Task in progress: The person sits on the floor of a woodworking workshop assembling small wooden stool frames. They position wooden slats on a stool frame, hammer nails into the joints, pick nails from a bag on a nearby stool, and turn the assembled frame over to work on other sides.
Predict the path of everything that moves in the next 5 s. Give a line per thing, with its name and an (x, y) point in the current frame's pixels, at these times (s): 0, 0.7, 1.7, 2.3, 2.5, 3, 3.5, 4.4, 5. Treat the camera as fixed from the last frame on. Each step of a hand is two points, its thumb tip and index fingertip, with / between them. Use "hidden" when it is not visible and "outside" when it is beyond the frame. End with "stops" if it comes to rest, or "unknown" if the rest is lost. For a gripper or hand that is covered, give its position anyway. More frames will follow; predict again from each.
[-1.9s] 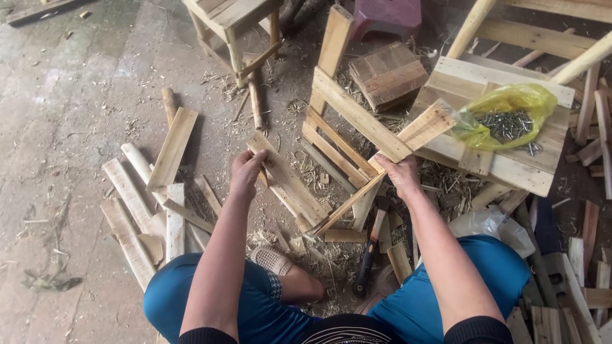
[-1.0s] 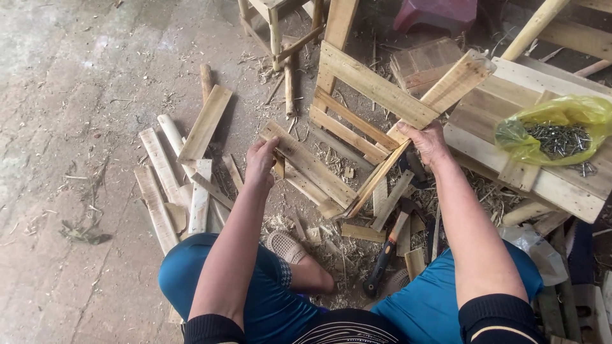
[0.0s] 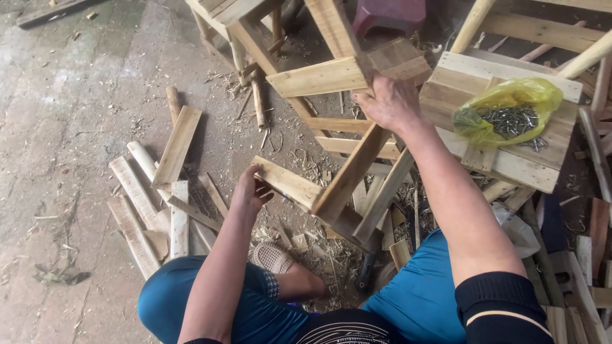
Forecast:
partly assembled wooden chair frame: (339, 143) (350, 177) (336, 164) (333, 166) (333, 165) (334, 165) (326, 155) (327, 159) (331, 160)
left hand: (256, 165)/(262, 172) (258, 167)/(271, 174) (270, 166)/(276, 169) (285, 172)/(290, 174) (290, 176)/(285, 173) (302, 179)/(291, 170) (291, 168)/(286, 161) (274, 178)/(284, 179) (283, 179)/(286, 180)
right hand: (356, 95)/(367, 92) (364, 117)/(371, 110) (354, 115)/(365, 115) (374, 147)/(389, 136) (367, 162)/(386, 147) (363, 167)/(371, 158) (367, 155)/(369, 143) (370, 162)/(377, 151) (375, 176)/(383, 160)

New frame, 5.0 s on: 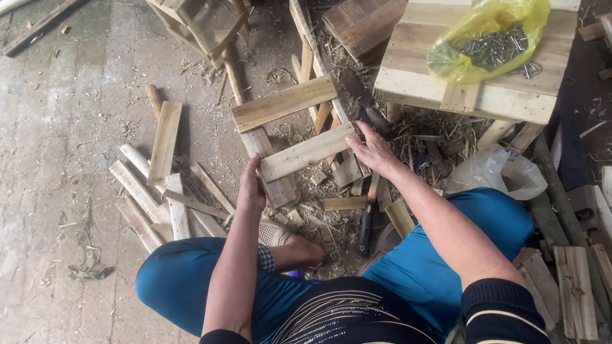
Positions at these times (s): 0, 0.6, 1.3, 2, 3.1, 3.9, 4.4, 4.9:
partly assembled wooden chair frame: (301, 129) (301, 127) (301, 129) (302, 128) (311, 124) (314, 126) (299, 125) (286, 121)
left hand: (256, 156)/(264, 157) (256, 156)/(264, 155) (253, 153)/(263, 153) (259, 152)/(266, 150) (279, 151)/(276, 144) (287, 159)/(285, 153) (271, 175)/(273, 166) (252, 157)/(235, 150)
right hand: (346, 137)/(358, 120) (345, 149)/(357, 129) (343, 159)/(356, 126) (343, 157)/(350, 114) (360, 144)/(360, 127) (370, 138)/(365, 116) (363, 125)/(353, 99) (343, 133)/(336, 112)

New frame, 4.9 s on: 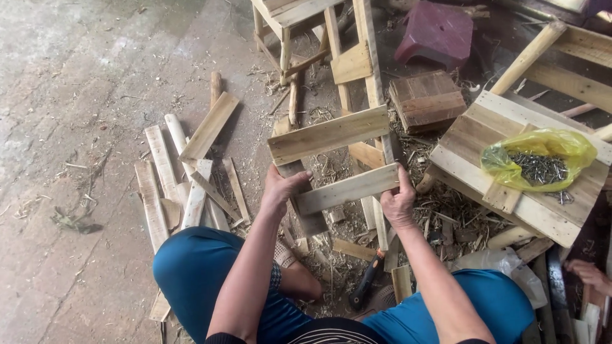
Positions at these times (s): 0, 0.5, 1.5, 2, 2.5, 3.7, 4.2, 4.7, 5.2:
partly assembled wooden chair frame: (349, 153) (355, 163) (375, 173) (366, 168) (368, 169) (369, 170) (375, 164) (382, 163) (364, 168)
left hand: (310, 172)/(290, 159) (317, 186)/(297, 172) (333, 229)/(308, 201) (336, 221)/(317, 191) (309, 220)/(301, 211) (292, 138)/(286, 127) (319, 133)/(316, 117) (328, 129)/(323, 112) (307, 138)/(302, 125)
right hand: (392, 184)/(394, 163) (381, 201)/(390, 181) (409, 163)/(411, 161) (416, 164)/(428, 156) (416, 163)/(428, 156) (405, 171)/(413, 165) (428, 164)/(440, 155) (438, 167)/(449, 158) (409, 167)/(419, 158)

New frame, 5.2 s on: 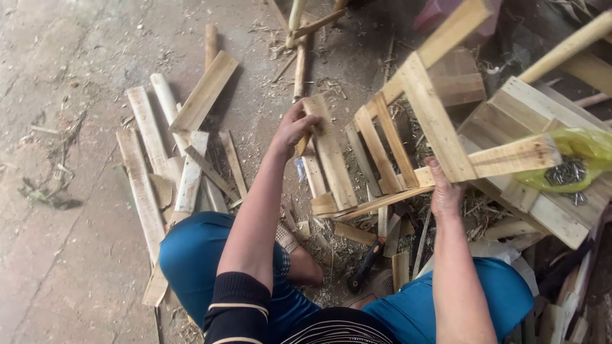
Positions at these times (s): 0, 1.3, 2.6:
partly assembled wooden chair frame: (381, 158) (380, 158) (363, 140)
left hand: (320, 119)/(313, 102) (364, 102)/(347, 53) (326, 122)/(312, 105)
right hand: (431, 161)/(441, 151) (401, 186)/(420, 194) (414, 146)/(413, 148)

